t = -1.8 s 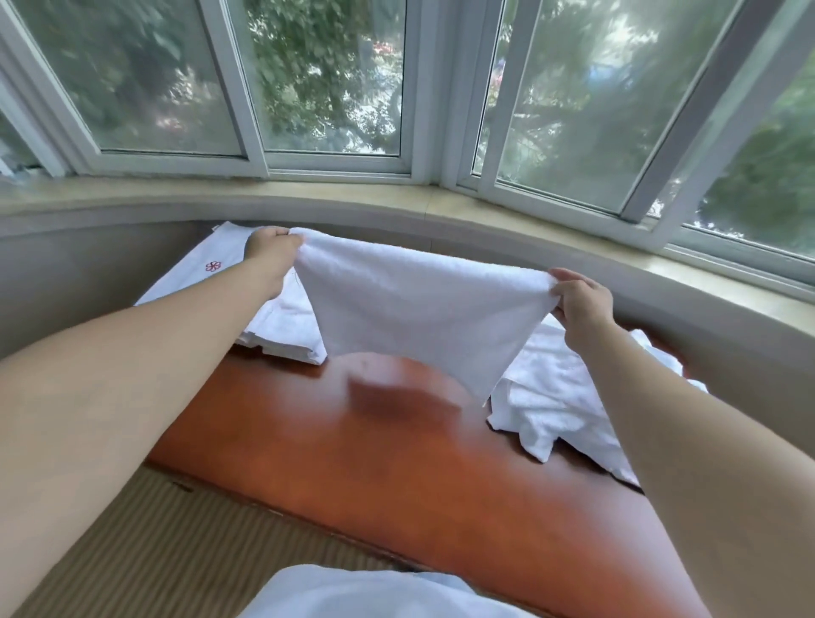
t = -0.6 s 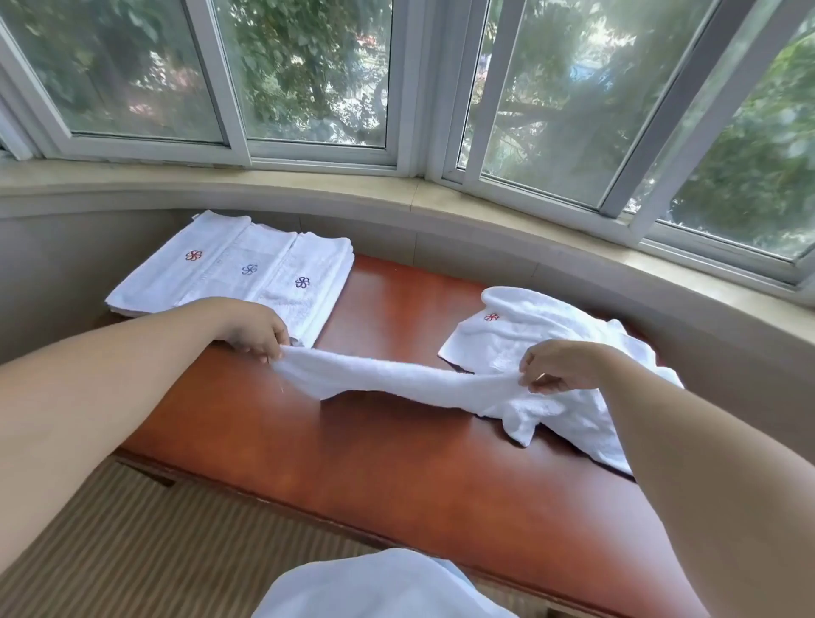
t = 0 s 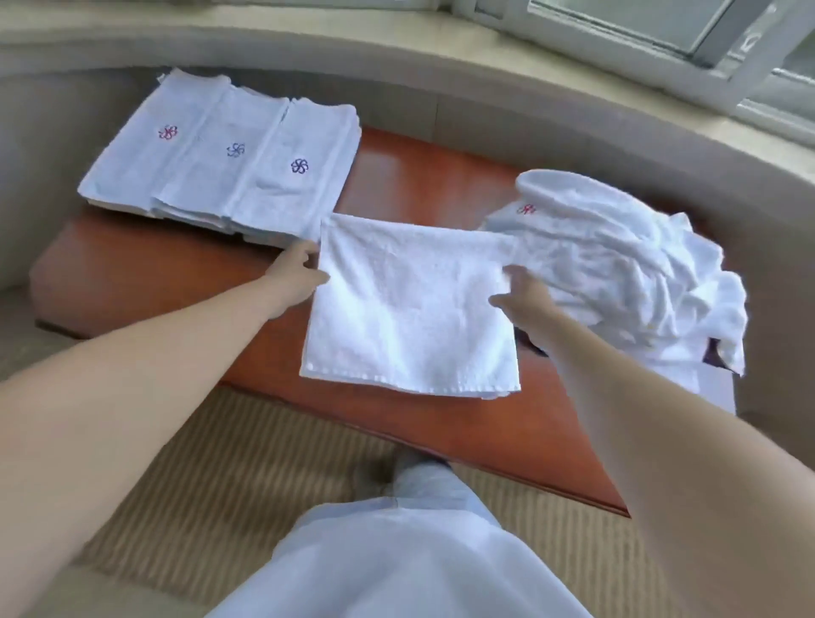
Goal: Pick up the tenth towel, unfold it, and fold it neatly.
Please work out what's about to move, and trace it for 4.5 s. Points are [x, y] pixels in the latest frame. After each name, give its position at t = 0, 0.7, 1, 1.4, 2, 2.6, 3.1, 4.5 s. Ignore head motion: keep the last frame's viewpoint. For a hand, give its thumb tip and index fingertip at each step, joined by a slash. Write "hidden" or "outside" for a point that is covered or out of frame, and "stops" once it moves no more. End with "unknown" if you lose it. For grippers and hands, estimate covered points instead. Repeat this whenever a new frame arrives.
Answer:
white towel with purple flower: [414, 306] [414, 302] [414, 303] [414, 301] [410, 305] [409, 314] [406, 304] [402, 338]
left hand: [329, 279]/[319, 253] [325, 362]/[323, 367] [334, 361]/[318, 352] [317, 368]/[308, 367] [323, 362]/[308, 365] [298, 371]/[306, 368] [285, 242]/[295, 233] [298, 338]/[296, 340]
right hand: [493, 301]/[503, 271] [497, 378]/[505, 375] [499, 378]/[503, 380] [498, 377]/[505, 382] [496, 381]/[495, 385] [512, 384]/[502, 381] [532, 260]/[530, 258] [510, 349]/[509, 355]

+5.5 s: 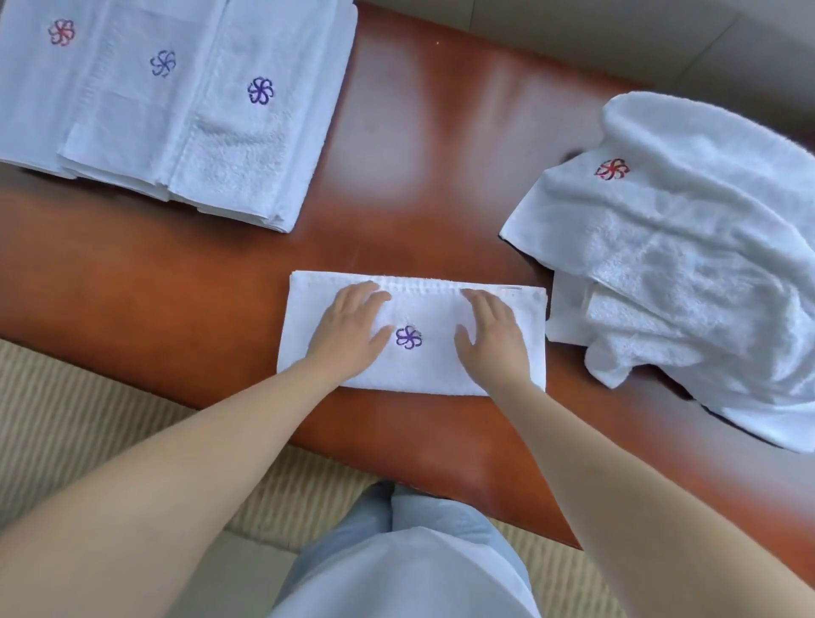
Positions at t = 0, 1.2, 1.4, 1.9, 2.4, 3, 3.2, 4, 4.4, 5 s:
white towel with purple flower: [411, 334] [425, 346] [433, 356] [418, 349] [319, 300] [71, 275] outside outside [15, 36] [118, 78]
left hand: [386, 326]/[385, 299] [423, 330]/[447, 295] [501, 319]/[521, 284] [498, 303]/[510, 302] [244, 254]/[265, 232] outside outside outside outside outside
right hand: [463, 327]/[466, 293] [535, 381]/[530, 362] [536, 387]/[557, 382] [527, 380]/[536, 372] [387, 285]/[377, 264] outside outside outside outside outside

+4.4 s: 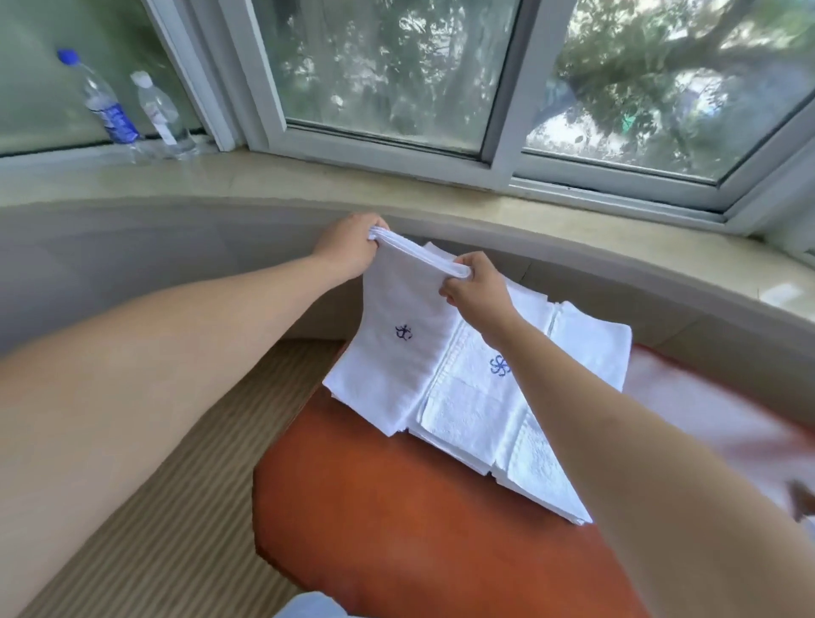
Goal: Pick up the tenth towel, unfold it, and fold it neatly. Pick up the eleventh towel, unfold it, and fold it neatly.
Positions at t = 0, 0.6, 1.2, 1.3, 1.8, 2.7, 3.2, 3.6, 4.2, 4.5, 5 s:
white towel with purple flower: [401, 329] [411, 324] [410, 324] [408, 324] [423, 342] stops
left hand: [365, 239]/[386, 242] [396, 304]/[401, 285] [352, 377]/[382, 349] [349, 393]/[376, 364] [402, 516]/[421, 485] outside outside outside outside outside outside
right hand: [448, 289]/[451, 274] [446, 319]/[456, 300] [413, 405]/[416, 372] [406, 427]/[408, 393] [434, 550]/[460, 503] outside outside outside outside outside outside

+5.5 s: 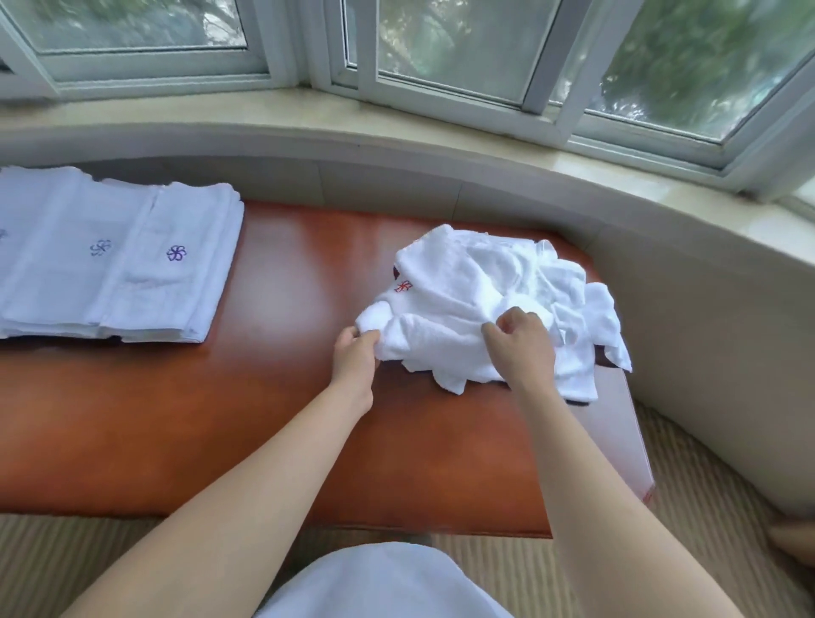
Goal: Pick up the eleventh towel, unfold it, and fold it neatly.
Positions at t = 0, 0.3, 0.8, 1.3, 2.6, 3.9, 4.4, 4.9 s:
white towel with red flower: [446, 312] [369, 381] [342, 410] [336, 415] [337, 388] [313, 363] [318, 386] [328, 394]
left hand: [376, 337]/[377, 332] [265, 408]/[268, 402] [252, 442]/[255, 440] [277, 444]/[274, 452] [188, 308]/[201, 312] [146, 403]/[146, 396] [143, 318]/[123, 294] [233, 473]/[230, 459]
right hand: [493, 331]/[497, 338] [393, 426]/[401, 431] [408, 438]/[410, 425] [381, 418]/[387, 427] [419, 414]/[426, 424] [430, 385]/[429, 379] [394, 305]/[405, 266] [403, 452]/[403, 442]

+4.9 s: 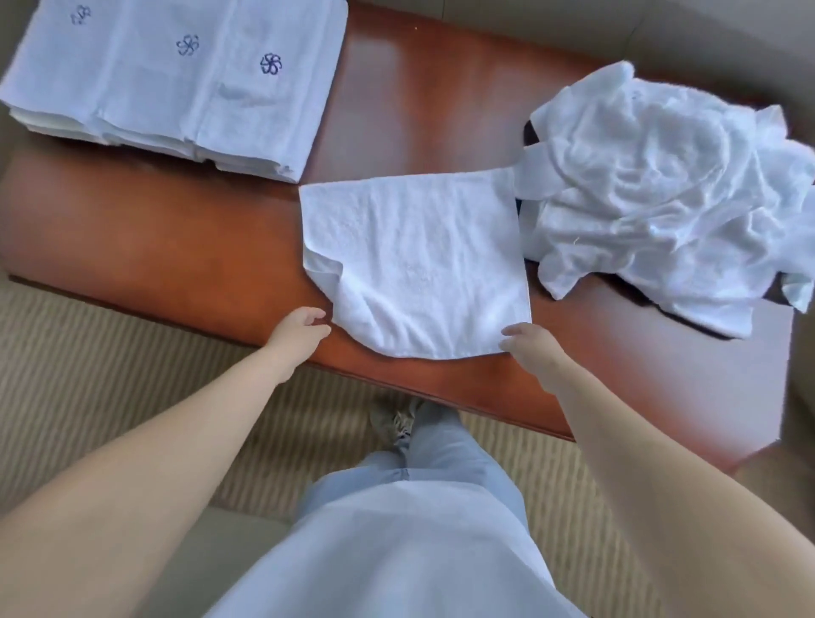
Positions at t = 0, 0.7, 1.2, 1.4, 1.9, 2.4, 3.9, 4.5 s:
white towel with red flower: [420, 265] [417, 259] [414, 274] [413, 271] [414, 271] [414, 271] [408, 323] [408, 179]
left hand: [328, 325]/[323, 311] [336, 319]/[324, 320] [316, 360]/[310, 365] [307, 316]/[304, 319] [307, 353]/[308, 357] [325, 358]/[323, 360] [267, 285]/[271, 282] [247, 198]/[255, 198]
right hand: [504, 344]/[502, 333] [520, 326]/[525, 324] [523, 348]/[526, 349] [523, 314]/[525, 311] [521, 347]/[517, 349] [517, 346]/[518, 350] [562, 289]/[565, 287] [581, 206]/[571, 200]

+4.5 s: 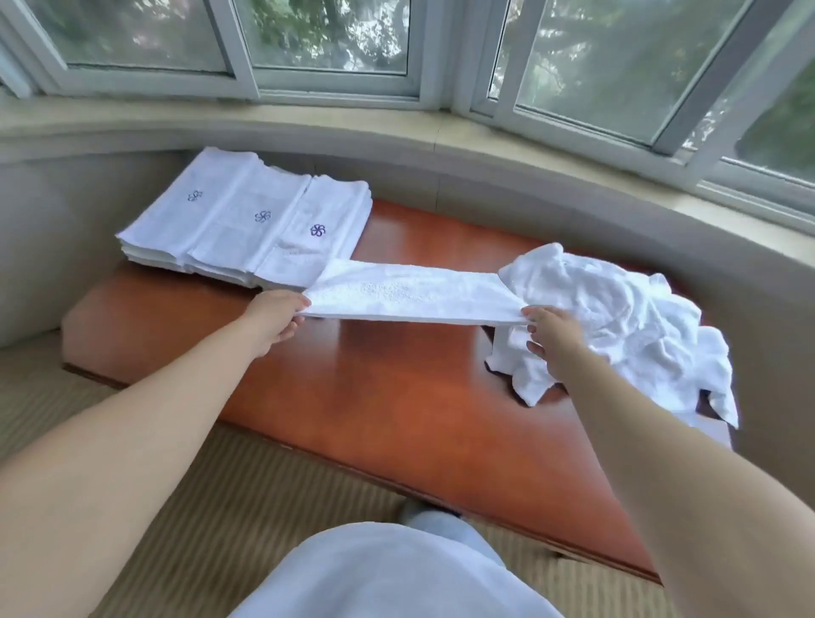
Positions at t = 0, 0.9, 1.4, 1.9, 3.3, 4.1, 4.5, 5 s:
white towel with red flower: [414, 296] [410, 372] [410, 360] [410, 358] [443, 389] [404, 339] [322, 328] [167, 327]
left hand: [304, 301]/[309, 302] [318, 348]/[319, 352] [329, 324]/[329, 327] [360, 333]/[353, 314] [474, 361]/[473, 335] [424, 299]/[428, 293] [295, 279]/[291, 273] [102, 273]/[91, 274]
right hand: [529, 319]/[522, 315] [506, 364]/[501, 370] [499, 337]/[491, 341] [461, 343]/[471, 324] [497, 412]/[512, 407] [475, 332]/[471, 326] [368, 288]/[364, 283] [189, 259]/[185, 255]

